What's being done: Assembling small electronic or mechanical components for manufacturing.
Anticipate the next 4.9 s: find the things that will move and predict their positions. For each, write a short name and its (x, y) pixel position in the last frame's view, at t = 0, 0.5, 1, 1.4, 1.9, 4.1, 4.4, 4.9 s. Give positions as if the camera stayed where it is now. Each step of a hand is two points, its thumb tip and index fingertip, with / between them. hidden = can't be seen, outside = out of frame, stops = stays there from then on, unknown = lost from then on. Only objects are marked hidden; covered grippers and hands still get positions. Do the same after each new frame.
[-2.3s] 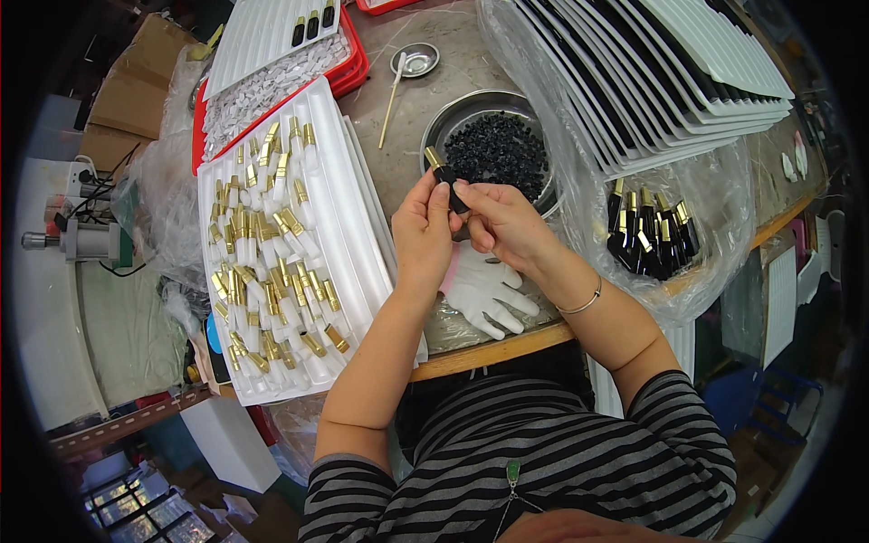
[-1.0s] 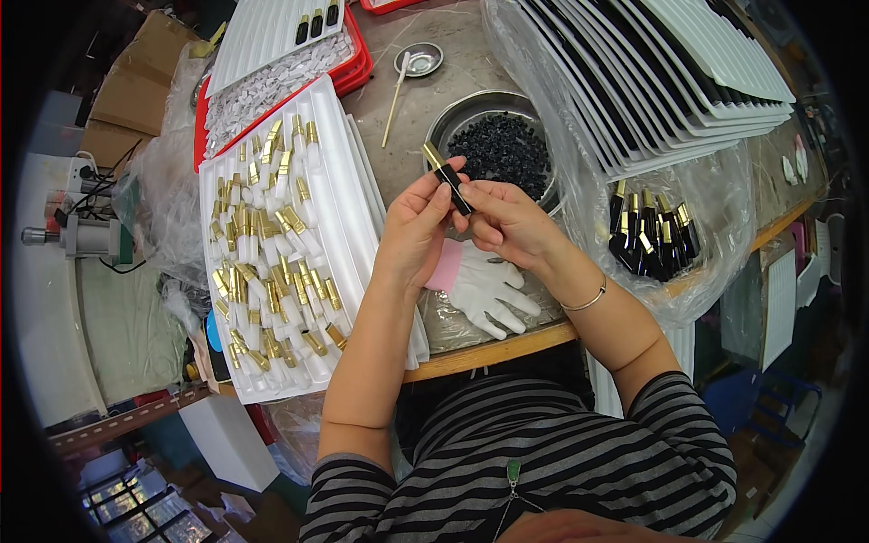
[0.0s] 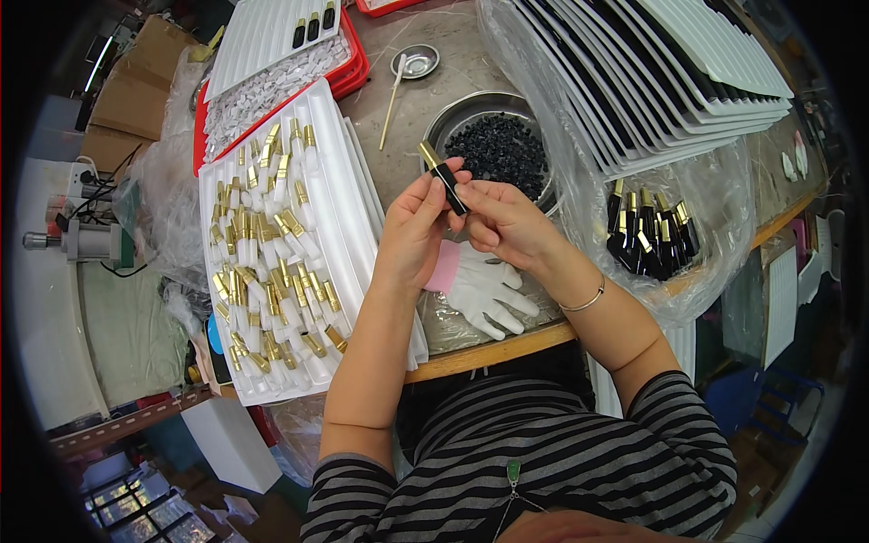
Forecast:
black brush handle with gold ferrule: (444, 178) (441, 180) (441, 179) (436, 182) (441, 181) (454, 190) stops
left hand: (440, 180)/(459, 164) (448, 185)/(453, 166) (440, 181)/(450, 164) (432, 183)/(452, 174) (432, 180)/(454, 173) (444, 184)/(460, 191) (443, 181)/(461, 190) (450, 185)/(466, 185)
right hand: (467, 187)/(460, 205) (467, 187)/(457, 204) (465, 185)/(452, 207) (454, 195)/(444, 213) (462, 188)/(449, 211) (470, 181)/(463, 220) (471, 180)/(464, 220) (471, 178)/(474, 219)

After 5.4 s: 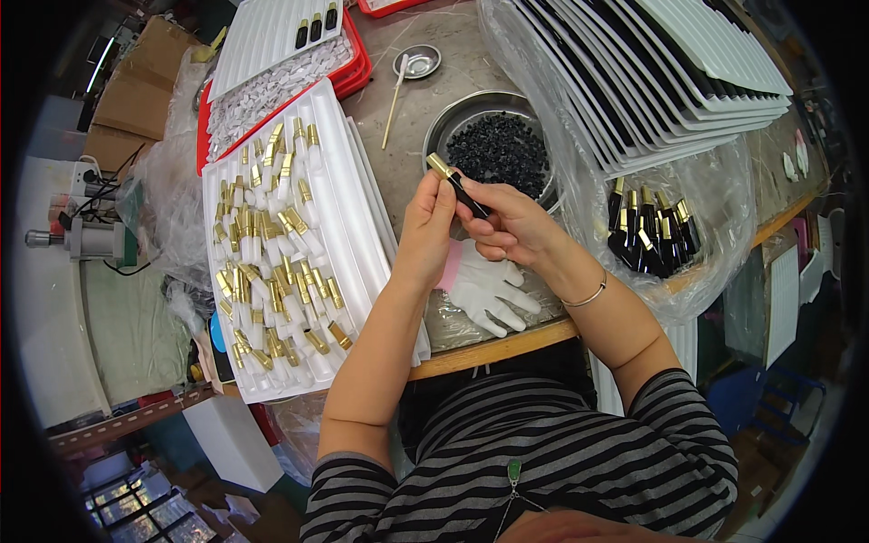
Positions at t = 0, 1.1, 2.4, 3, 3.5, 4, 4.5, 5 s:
black brush handle with gold ferrule: (458, 186) (442, 181) (443, 179) (449, 179) (430, 187) (429, 185) (443, 175) (445, 173)
tiny black plastic piece: hidden hidden (485, 179) (461, 164) (449, 177) (460, 186) (464, 183) (467, 177)
left hand: (448, 180)/(466, 183) (428, 177)/(448, 167) (429, 176)/(448, 161) (455, 184)/(459, 171) (450, 185)/(443, 174) (453, 184)/(446, 172) (436, 178)/(456, 159) (443, 181)/(454, 164)
right hand: (473, 177)/(472, 216) (502, 173)/(503, 172) (499, 182)/(495, 174) (485, 175)/(475, 145) (470, 192)/(460, 151) (470, 193)/(474, 182) (479, 185)/(478, 176) (482, 185)/(481, 172)

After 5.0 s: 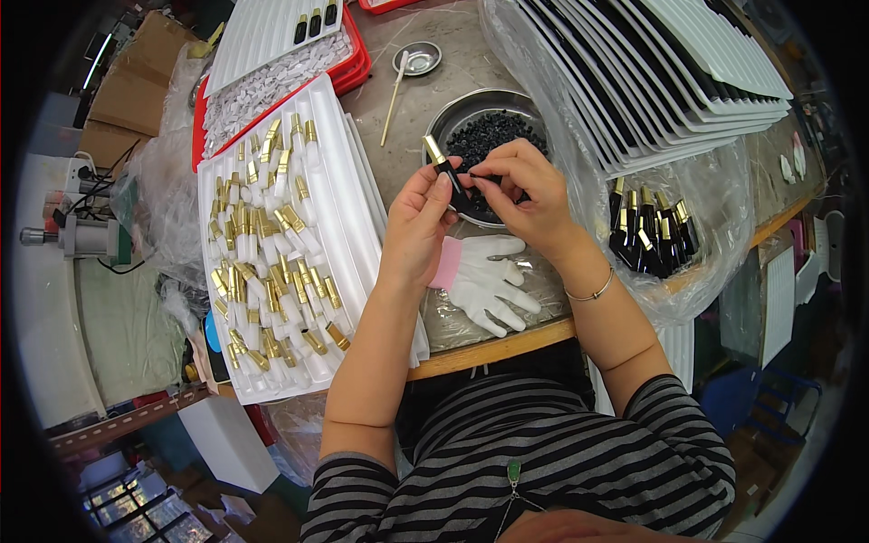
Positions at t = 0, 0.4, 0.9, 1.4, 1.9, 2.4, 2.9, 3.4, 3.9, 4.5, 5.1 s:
black brush handle with gold ferrule: (447, 171) (448, 168) (455, 166) (430, 179) (426, 183) (423, 184) (423, 186) (417, 188) (419, 185) (415, 190) (434, 194)
tiny black plastic piece: (470, 175) (468, 176) (473, 169) (466, 174) (461, 175) (459, 179) (459, 181) (455, 182) (459, 180) (455, 189) (476, 199)
left hand: (445, 178)/(456, 162) (445, 176)/(456, 154) (460, 183)/(462, 159) (455, 189)/(443, 174) (460, 187)/(440, 174) (456, 187)/(437, 180) (454, 188)/(435, 178) (452, 185)/(424, 176) (455, 185)/(429, 173) (448, 184)/(430, 180) (470, 194)/(453, 184)
right hand: (485, 183)/(484, 170) (484, 181)/(480, 171) (485, 174)/(484, 169) (479, 177)/(476, 173) (473, 180)/(472, 177) (475, 183)/(473, 178) (476, 184)/(472, 178) (473, 187)/(468, 177) (475, 186)/(471, 176) (472, 192)/(464, 180) (486, 204)/(485, 196)

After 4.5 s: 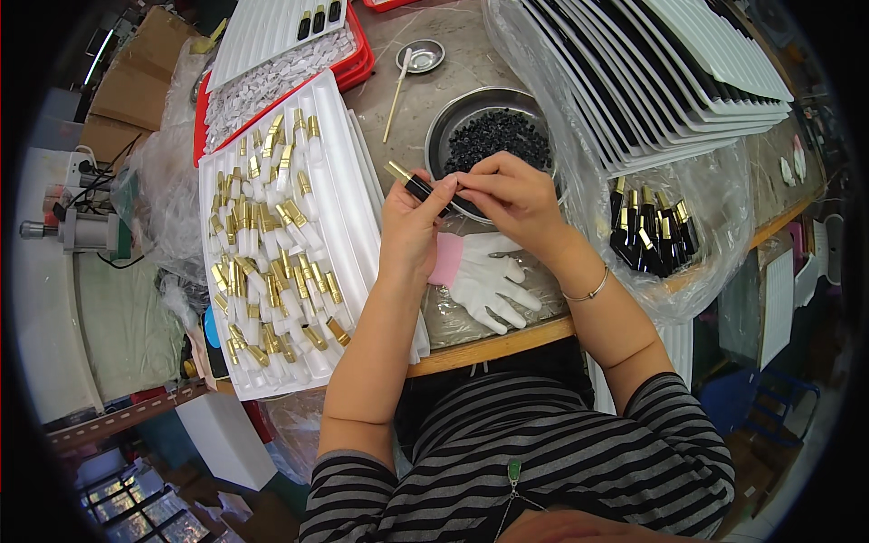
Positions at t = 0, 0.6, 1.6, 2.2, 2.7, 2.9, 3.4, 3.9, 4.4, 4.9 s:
black brush handle with gold ferrule: (417, 186) (436, 190) (446, 170) (447, 177) (441, 175) (438, 173) (426, 187) (417, 188) (429, 189) (439, 193)
tiny black plastic piece: (456, 185) (477, 196) (486, 163) (483, 164) (481, 172) (482, 171) (471, 178) (469, 179) (479, 189) (489, 199)
left hand: (449, 180)/(431, 176) (471, 191)/(454, 180) (449, 173)/(457, 166) (448, 169)/(453, 169) (440, 166)/(448, 171) (437, 166)/(447, 168) (456, 180)/(441, 172) (465, 182)/(436, 171) (473, 190)/(446, 176) (482, 200)/(457, 181)
right hand: (474, 188)/(466, 176) (488, 201)/(487, 193) (494, 168)/(497, 168) (498, 168)/(496, 160) (501, 176)/(491, 169) (502, 176)/(492, 168) (486, 185)/(486, 177) (484, 189)/(484, 180) (495, 195)/(489, 182) (503, 205)/(498, 195)

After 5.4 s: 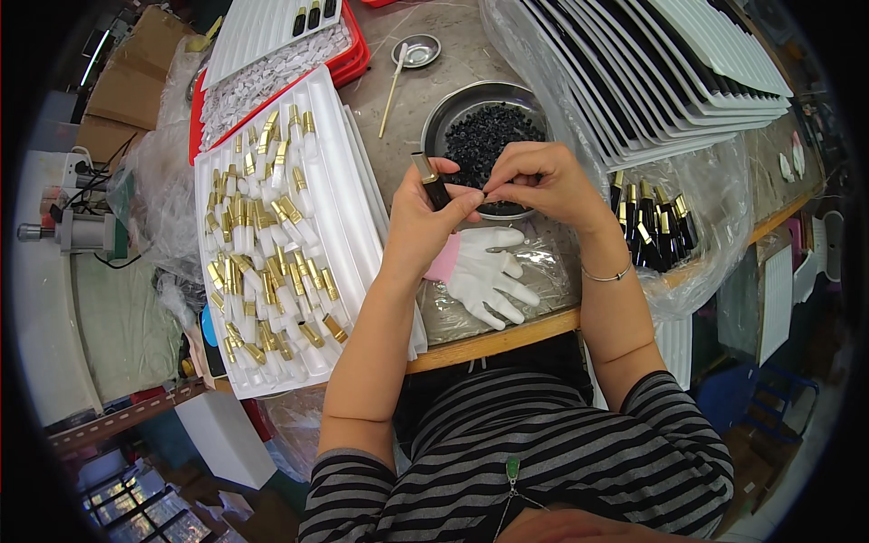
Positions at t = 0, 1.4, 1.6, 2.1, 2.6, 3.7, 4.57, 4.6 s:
black brush handle with gold ferrule: (433, 186) (429, 180) (423, 182) (421, 183) (433, 176) (448, 154) stops
tiny black plastic piece: (485, 194) (480, 180) (472, 180) (470, 186) (485, 181) (467, 171) stops
left hand: (482, 194)/(454, 168) (463, 178)/(451, 162) (464, 182)/(447, 164) (465, 184)/(447, 164) (443, 164)/(452, 155) (446, 169)/(456, 154) (441, 163)/(451, 152) (440, 162)/(450, 152)
right hand: (497, 197)/(495, 190) (494, 187)/(495, 178) (488, 186)/(489, 177) (483, 195)/(480, 182) (498, 185)/(495, 175) (479, 178)/(479, 166) stops

